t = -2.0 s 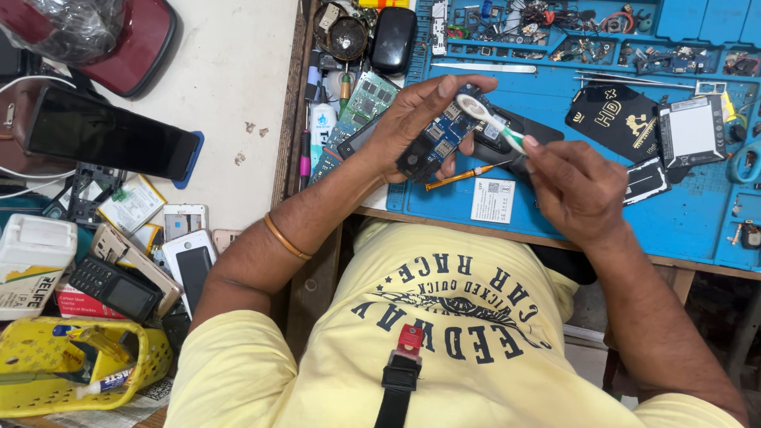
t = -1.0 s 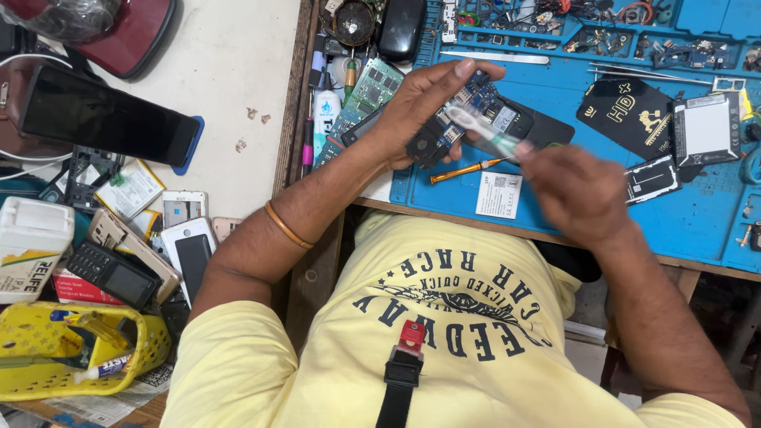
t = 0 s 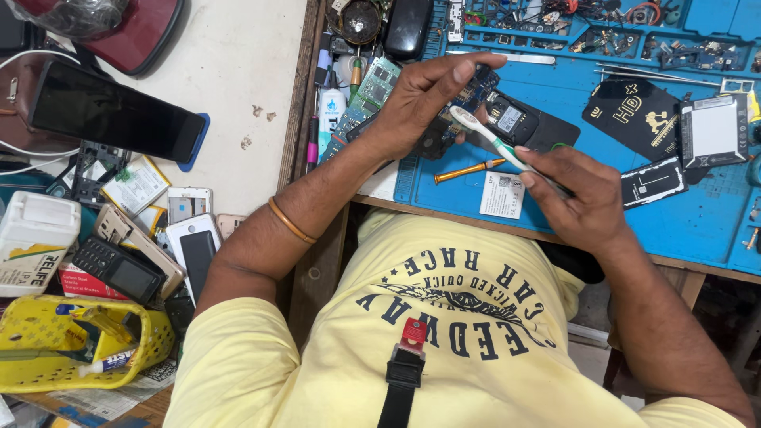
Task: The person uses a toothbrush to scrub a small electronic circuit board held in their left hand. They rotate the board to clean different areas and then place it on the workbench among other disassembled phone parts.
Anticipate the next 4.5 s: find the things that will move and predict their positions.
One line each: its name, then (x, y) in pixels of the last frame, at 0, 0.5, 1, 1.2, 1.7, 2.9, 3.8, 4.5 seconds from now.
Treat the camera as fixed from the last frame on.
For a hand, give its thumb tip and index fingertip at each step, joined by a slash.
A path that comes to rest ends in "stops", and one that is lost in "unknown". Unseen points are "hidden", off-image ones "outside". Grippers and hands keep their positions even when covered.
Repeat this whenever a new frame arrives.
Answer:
green and white toothbrush: (510, 155) (526, 150) (504, 146) (504, 156) (514, 138) (528, 128) (528, 135) (578, 103)
blue phone circuit board with black end: (458, 112) (459, 110) (460, 114) (446, 94) (456, 114) (454, 124) stops
left hand: (460, 78)/(498, 69) (459, 71)/(500, 66) (460, 65)/(500, 63) (438, 49)/(479, 40) (453, 61)/(492, 57) (464, 68)/(502, 78) (469, 70)/(503, 87) (471, 72)/(501, 43)
right hand: (522, 178)/(519, 151) (533, 174)/(530, 153) (520, 169)/(517, 148) (521, 175)/(515, 155) (527, 165)/(525, 140) (545, 150)/(535, 135) (539, 159)/(538, 139) (579, 138)/(580, 115)

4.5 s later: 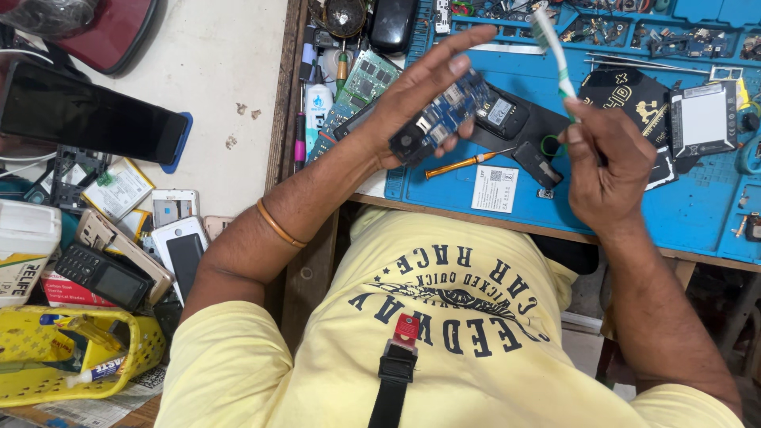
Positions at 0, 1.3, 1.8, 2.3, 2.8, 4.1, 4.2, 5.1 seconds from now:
green and white toothbrush: (568, 93) (563, 101) (534, 113) (525, 130) (546, 111) (512, 120) (513, 123) (511, 128)
blue phone circuit board with black end: (440, 118) (462, 45) (446, 34) (470, 70) (474, 80) (467, 72) (454, 50) (462, 66)
left hand: (458, 63)/(488, 32) (450, 60)/(487, 27) (432, 46)/(466, 13) (447, 70)/(488, 67) (451, 78)/(494, 75) (465, 94)/(484, 47) (453, 76)/(470, 27) (463, 101)/(474, 44)
right hand: (569, 129)/(570, 105) (576, 134)/(571, 108) (543, 145)/(545, 118) (541, 159)/(539, 139) (561, 133)/(552, 117) (519, 157)/(522, 136) (522, 158)/(525, 137) (523, 159)/(528, 138)

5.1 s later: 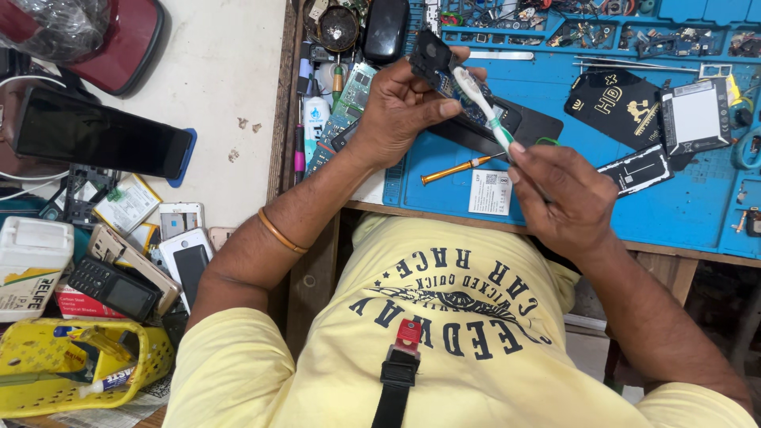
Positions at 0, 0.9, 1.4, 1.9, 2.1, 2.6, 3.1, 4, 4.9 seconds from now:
green and white toothbrush: (502, 136) (500, 141) (502, 137) (534, 129) (517, 129) (526, 122) (551, 100) (559, 90) (583, 83)
blue phone circuit board with black end: (451, 78) (436, 60) (419, 42) (438, 54) (457, 71) (467, 87) (435, 38) (496, 140) (540, 139)
left hand: (453, 112)/(462, 57) (432, 88)/(447, 43) (411, 68)/(427, 21) (415, 61)/(453, 31) (434, 81)/(475, 67) (440, 92)/(478, 97) (417, 45)/(451, 27) (478, 133)/(505, 145) outside
right hand: (516, 166)/(518, 145) (520, 167)/(519, 150) (515, 168)/(516, 148) (546, 152)/(547, 137) (533, 160)/(533, 144) (545, 152)/(541, 137) (562, 137)/(558, 115) (551, 139)/(555, 116) (595, 119)/(582, 125)

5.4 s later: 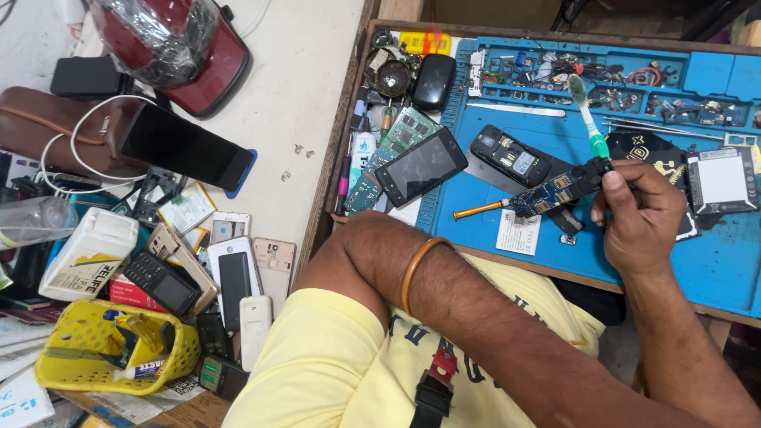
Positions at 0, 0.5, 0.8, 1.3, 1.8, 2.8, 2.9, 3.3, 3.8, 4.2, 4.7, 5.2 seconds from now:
green and white toothbrush: (598, 144) (598, 144) (600, 143) (602, 143) (603, 143) (601, 140) (602, 137) (578, 139) (584, 139) (587, 144) (584, 141) (567, 156)
blue phone circuit board with black end: (556, 190) (559, 190) (559, 190) (562, 189) (561, 188) (561, 185) (574, 180) (542, 199) (526, 156) (500, 132) (529, 174) (528, 194)
right hand: (611, 175)/(599, 185) (609, 174)/(600, 181) (613, 175)/(602, 178) (615, 174)/(604, 179) (614, 174)/(604, 178) (612, 170)/(602, 173) (614, 170)/(603, 173) (587, 172)/(582, 177) (596, 170)/(582, 168) (587, 175)/(601, 144) (583, 179)/(577, 166) (568, 191)/(565, 197)

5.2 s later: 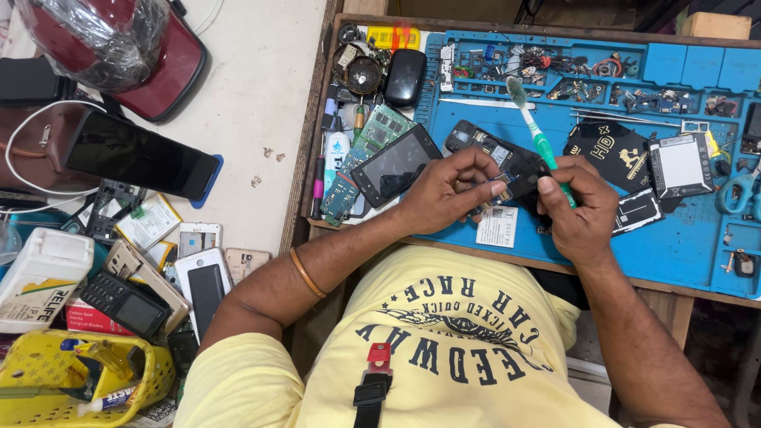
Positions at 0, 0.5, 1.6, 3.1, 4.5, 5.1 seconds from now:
green and white toothbrush: (542, 145) (537, 146) (516, 162) (554, 139) stops
blue phone circuit board with black end: (505, 184) (501, 196) (499, 159) (515, 175) stops
left hand: (497, 188)/(494, 179) (499, 191)/(496, 179) (491, 165)/(485, 149) (497, 178)/(466, 186) (498, 180)/(469, 191) (498, 185)/(471, 191)
right hand: (543, 181)/(540, 186) (537, 187)/(536, 186) (515, 196)/(515, 189) (543, 173)/(539, 166) stops

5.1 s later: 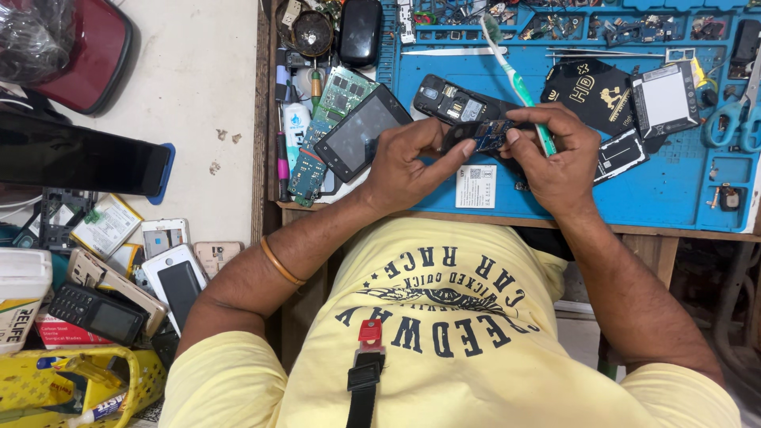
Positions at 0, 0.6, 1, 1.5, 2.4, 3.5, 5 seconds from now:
green and white toothbrush: (522, 90) (512, 95) (514, 90) (516, 91) (505, 98) (501, 102) (511, 91)
blue phone circuit board with black end: (485, 134) (477, 151) (476, 139) (477, 151) (475, 159) (473, 165) (462, 118)
left hand: (466, 147)/(440, 157) (476, 173)/(443, 174) (465, 152)/(434, 163) (474, 169)/(447, 174) (481, 182)/(484, 139) (478, 186)/(482, 151) (462, 136)/(456, 94)
right hand: (510, 130)/(510, 116) (505, 136)/(503, 119) (508, 134)/(502, 117) (506, 134)/(504, 119) (499, 144)/(497, 123) (498, 143)/(498, 125) (498, 142)/(502, 115)

